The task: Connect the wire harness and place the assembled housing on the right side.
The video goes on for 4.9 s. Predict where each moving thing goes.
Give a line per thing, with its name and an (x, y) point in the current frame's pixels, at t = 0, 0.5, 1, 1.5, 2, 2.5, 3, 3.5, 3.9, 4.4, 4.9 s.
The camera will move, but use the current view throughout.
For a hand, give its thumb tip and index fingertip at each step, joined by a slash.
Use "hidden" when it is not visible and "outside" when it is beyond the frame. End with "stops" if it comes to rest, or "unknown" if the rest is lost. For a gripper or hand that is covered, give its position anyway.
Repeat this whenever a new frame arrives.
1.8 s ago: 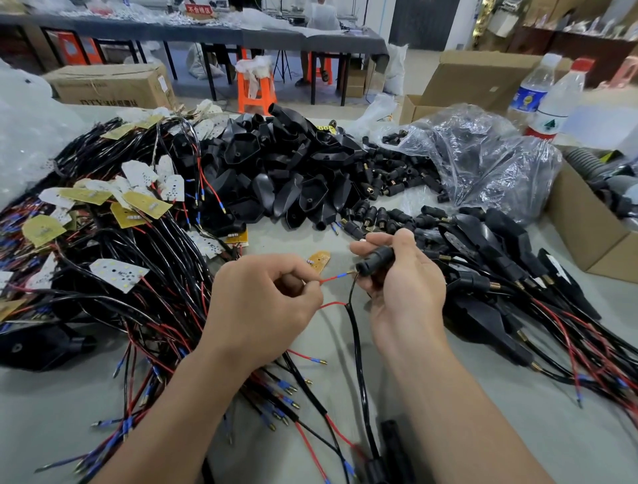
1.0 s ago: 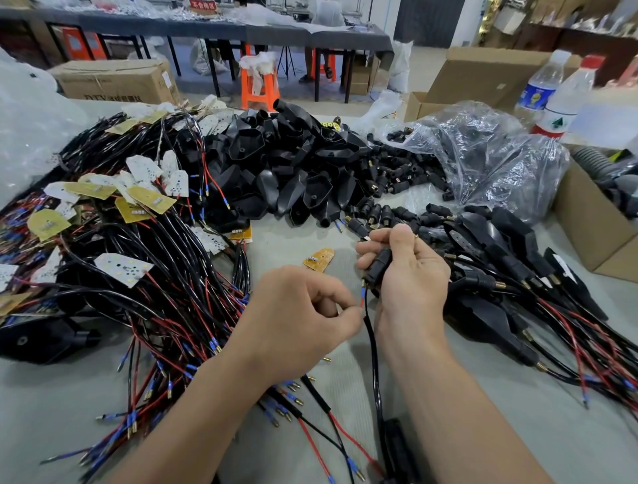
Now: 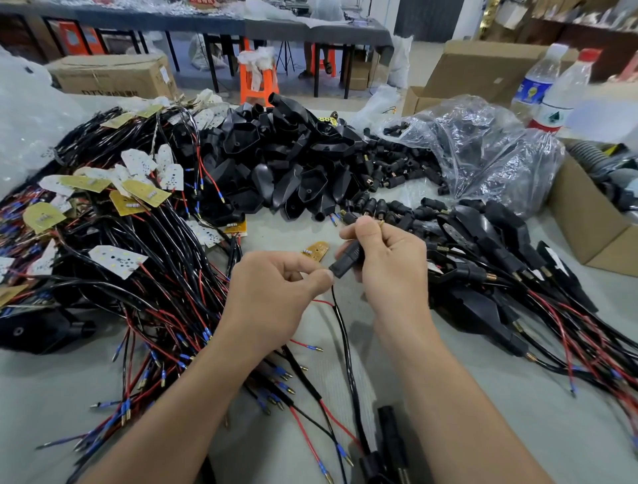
black rubber stem with brass thread: (347, 259) (343, 251) (342, 250) (337, 248) (334, 253) (323, 237) (304, 236) (330, 243) (336, 237) (338, 239) (370, 212)
black mirror housing: (373, 469) (373, 469) (373, 469) (358, 467) (354, 454) (349, 441) (348, 440) (347, 432) (313, 369) (309, 348) (310, 279)
wire harness with LED board: (347, 354) (336, 352) (333, 350) (323, 350) (316, 349) (309, 324) (299, 317) (321, 356) (325, 283) (324, 277) (410, 188)
left hand: (331, 271)/(329, 279) (333, 270)/(329, 268) (333, 269)/(324, 266) (330, 265)/(322, 276) (331, 264)/(337, 271) (317, 243)/(330, 269) (295, 236)/(323, 261) (327, 249)/(326, 283) (324, 240)/(340, 280) (326, 245)/(345, 273) (319, 263)/(320, 246)
right hand: (362, 217)/(339, 234) (361, 218)/(342, 230) (358, 216)/(342, 228) (349, 214)/(333, 238) (344, 217)/(326, 226) (332, 177)/(326, 208) (311, 197)/(298, 201) (343, 172)/(342, 196) (391, 153)/(393, 152) (398, 165)/(383, 175) (363, 216)/(361, 210)

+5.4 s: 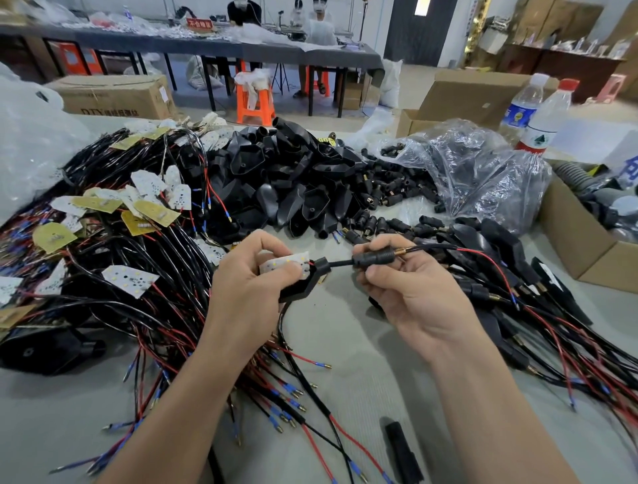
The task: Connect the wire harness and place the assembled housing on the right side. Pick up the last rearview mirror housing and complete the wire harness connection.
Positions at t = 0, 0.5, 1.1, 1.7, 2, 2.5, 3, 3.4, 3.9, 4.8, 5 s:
black rubber stem with brass thread: (375, 258) (359, 276) (352, 271) (350, 269) (351, 271) (348, 274) (335, 277) (363, 259) (353, 265) (360, 253) (341, 252)
black mirror housing: (297, 279) (302, 286) (302, 287) (297, 294) (299, 293) (303, 291) (298, 294) (318, 270) (313, 282) (308, 268) (296, 263)
wire harness with LED board: (434, 247) (429, 264) (419, 258) (414, 252) (419, 259) (412, 260) (407, 261) (436, 257) (424, 254) (430, 252) (466, 270)
left hand: (298, 267)/(293, 267) (298, 278)/(299, 268) (293, 276)/(295, 268) (296, 284)/(298, 278) (296, 283)/(295, 277) (300, 282)/(302, 270) (294, 278)/(301, 262) (294, 254)/(297, 259) (300, 265)/(302, 262) (317, 253)/(331, 264) (297, 247)/(314, 270)
right hand: (361, 280)/(370, 252) (347, 304)/(357, 279) (349, 277)/(355, 262) (343, 275)/(348, 266) (340, 279)/(349, 267) (356, 269)/(356, 269) (321, 282)/(330, 275) (352, 265)/(361, 253) (342, 278)/(343, 263) (346, 256)/(343, 253) (356, 243)/(380, 275)

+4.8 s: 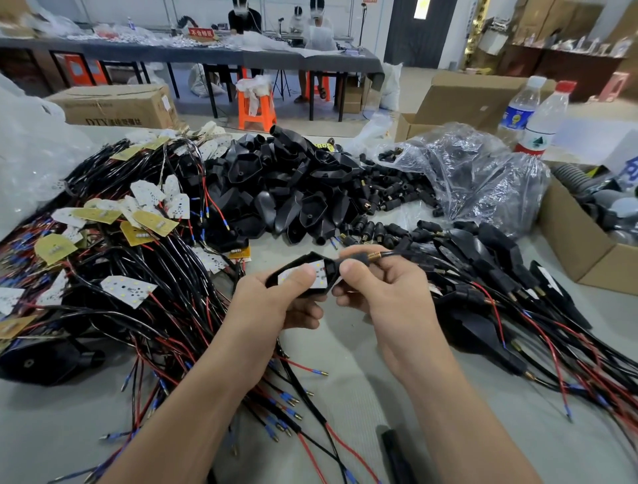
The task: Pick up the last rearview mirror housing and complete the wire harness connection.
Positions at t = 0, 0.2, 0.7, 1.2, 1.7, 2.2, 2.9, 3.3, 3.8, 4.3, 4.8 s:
black rubber stem with brass thread: (355, 260) (336, 260) (448, 233) (465, 250) (479, 264) (479, 264) hidden hidden hidden hidden hidden
black mirror housing: (304, 276) (292, 272) (406, 223) (434, 251) stops
wire harness with LED board: (424, 259) (459, 278) (604, 303) (550, 314) (525, 291) (525, 291) hidden hidden hidden hidden hidden
wire harness with LED board: hidden hidden hidden hidden hidden (225, 270) (274, 219) (328, 221) (356, 234) (349, 240) (302, 266)
black mirror housing: hidden hidden hidden hidden hidden hidden hidden hidden (238, 225) (254, 213) (287, 285)
left hand: (312, 262)/(326, 272) (293, 255)/(309, 278) (294, 255)/(316, 245) (308, 275)/(318, 276) (231, 273)/(214, 249) (198, 267)/(202, 223) (242, 247)/(234, 215) (300, 280)/(310, 273) (239, 249)/(247, 227) (263, 224)/(268, 203) (281, 239)/(301, 248)
right hand: (342, 264)/(338, 261) (350, 251)/(374, 283) (439, 230)/(447, 235) (451, 282)/(436, 255) (288, 291)/(269, 276) (217, 280)/(218, 293) (266, 208)/(268, 208) (335, 196)/(333, 196) (341, 255)/(333, 259) (332, 267)/(330, 255) (313, 287)/(301, 300)

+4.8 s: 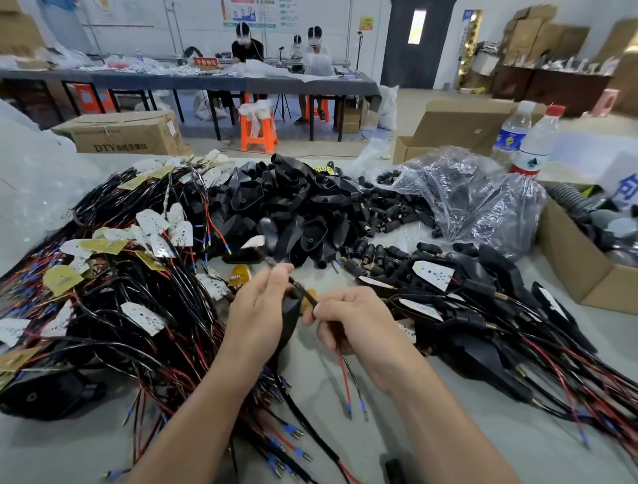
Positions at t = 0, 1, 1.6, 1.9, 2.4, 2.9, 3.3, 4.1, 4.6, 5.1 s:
wire harness with LED board: (304, 293) (355, 252) (349, 268) (350, 268) (375, 265) (376, 271) (380, 268) (381, 259) (382, 269) (389, 270)
black mirror housing: (289, 314) (299, 326) (305, 335) (311, 329) (317, 308) (317, 291) (324, 282) (323, 277) (326, 270) (325, 281)
left hand: (283, 267)/(302, 274) (263, 262)/(271, 250) (297, 323)/(310, 303) (309, 317)/(316, 303) (317, 307)/(334, 292) (301, 280)/(329, 286) (299, 299)/(319, 285) (289, 283)/(306, 281) (288, 292)/(303, 270) (278, 289)/(300, 282)
right hand: (315, 314)/(303, 328) (348, 302)/(343, 307) (321, 310)/(318, 305) (316, 314)/(312, 309) (322, 304)/(318, 299) (304, 312)/(299, 306) (324, 287)/(325, 298) (347, 267)/(341, 285) (342, 259)/(351, 297) (349, 270)/(343, 254)

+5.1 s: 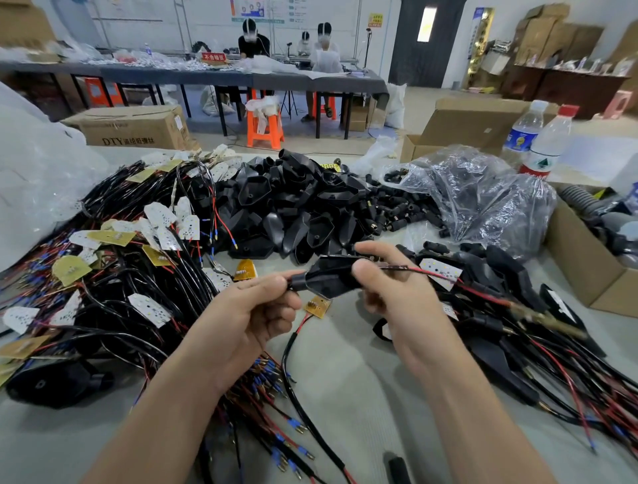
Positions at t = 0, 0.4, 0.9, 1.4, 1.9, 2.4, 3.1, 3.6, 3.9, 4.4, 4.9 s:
wire harness with LED board: (397, 267) (280, 230) (273, 250) (285, 291) (283, 308) (281, 308) (264, 328) (274, 387) (266, 389) (272, 403) (281, 402)
black mirror housing: (332, 276) (391, 247) (393, 278) (386, 281) (388, 275) (386, 293) (347, 397) (378, 431) stops
black rubber stem with brass thread: hidden hidden hidden hidden hidden hidden hidden hidden hidden (341, 277) (317, 291)
left hand: (284, 284)/(306, 277) (219, 255)/(232, 249) (221, 249)/(230, 258) (272, 271)/(275, 267) (207, 242)/(216, 248) (242, 255)/(258, 252) (210, 247)/(222, 251) (270, 272)/(273, 271) (270, 271)/(271, 274) (273, 304)/(274, 300) (281, 285)/(291, 259)
right hand: (356, 266)/(350, 250) (402, 256)/(400, 245) (432, 251)/(428, 234) (291, 299)/(281, 279) (287, 312)/(291, 321) (287, 317)/(295, 332) (277, 356)/(269, 365) (353, 260)/(355, 255) (348, 261)/(344, 260) (335, 284)/(343, 268) (311, 303)/(311, 281)

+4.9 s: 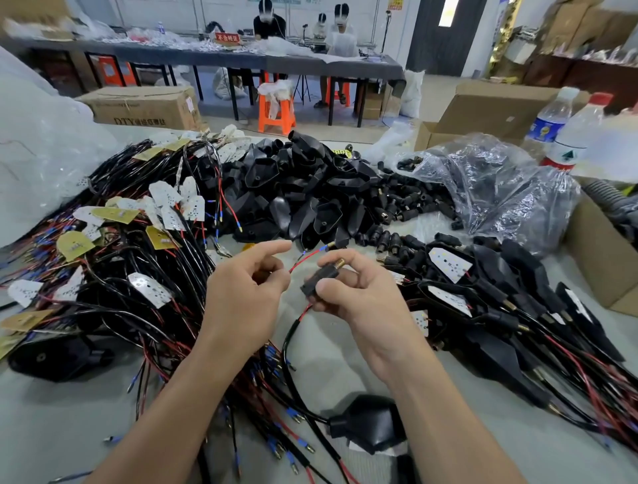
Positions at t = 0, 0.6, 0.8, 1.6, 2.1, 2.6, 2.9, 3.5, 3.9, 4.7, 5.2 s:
wire harness with LED board: (279, 389) (285, 395) (284, 394) (294, 396) (294, 397) (294, 401) (296, 399) (296, 400) (295, 400) (294, 399) (299, 404)
black rubber stem with brass thread: (321, 278) (359, 256) (356, 259) (357, 259) (351, 259) (354, 268) (355, 283) (342, 280) (353, 273) (348, 286) (359, 286)
left hand: (284, 271)/(296, 244) (296, 273)/(308, 274) (294, 269)/(307, 270) (309, 284)/(313, 288) (304, 283)/(309, 289) (302, 288)/(303, 290) (308, 292)/(313, 289) (321, 298)/(317, 277) (312, 296)/(317, 292) (315, 297)/(320, 306) (307, 303)/(307, 304)
right hand: (315, 291)/(316, 267) (354, 264)/(357, 239) (351, 269)/(352, 244) (349, 268)/(358, 246) (344, 272)/(347, 249) (344, 290)/(343, 261) (352, 300)/(340, 282) (337, 296)/(336, 265) (342, 286)/(350, 263) (315, 299)/(312, 291) (334, 299)/(327, 289)

